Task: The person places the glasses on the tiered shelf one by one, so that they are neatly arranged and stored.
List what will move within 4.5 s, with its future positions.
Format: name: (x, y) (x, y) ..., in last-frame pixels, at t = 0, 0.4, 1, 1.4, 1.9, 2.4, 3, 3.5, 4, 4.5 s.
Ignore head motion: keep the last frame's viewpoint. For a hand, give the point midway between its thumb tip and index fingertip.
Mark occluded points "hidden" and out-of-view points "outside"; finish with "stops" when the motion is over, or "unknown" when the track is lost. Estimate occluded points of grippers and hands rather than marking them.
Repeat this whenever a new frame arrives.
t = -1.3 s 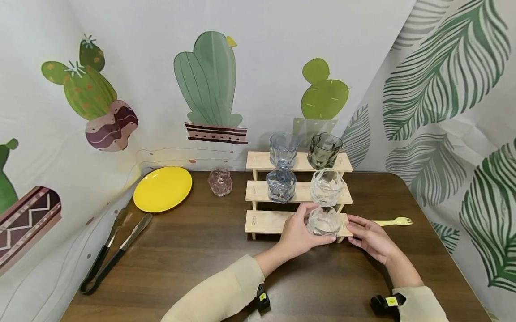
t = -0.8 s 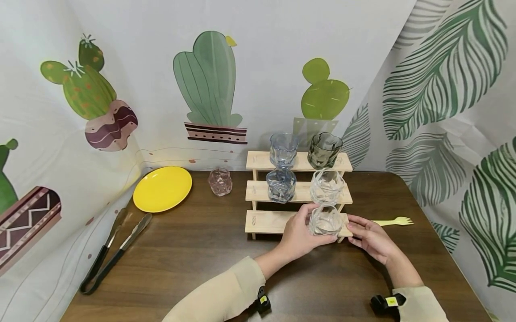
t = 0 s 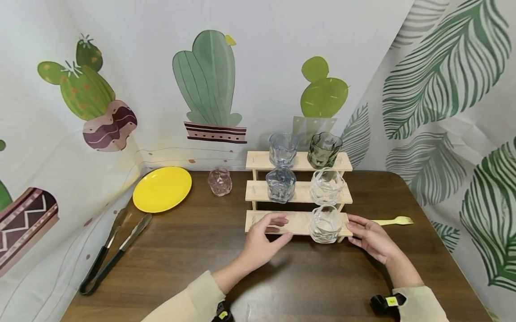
pink faceted glass: (220, 182) (220, 182) (220, 182) (219, 180) (219, 180) (220, 181) (222, 188) (224, 198) (242, 211) hidden
left hand: (290, 226) (250, 209) (222, 179) (220, 179) (222, 180) (223, 182) (226, 187) (230, 199) (249, 212) unknown

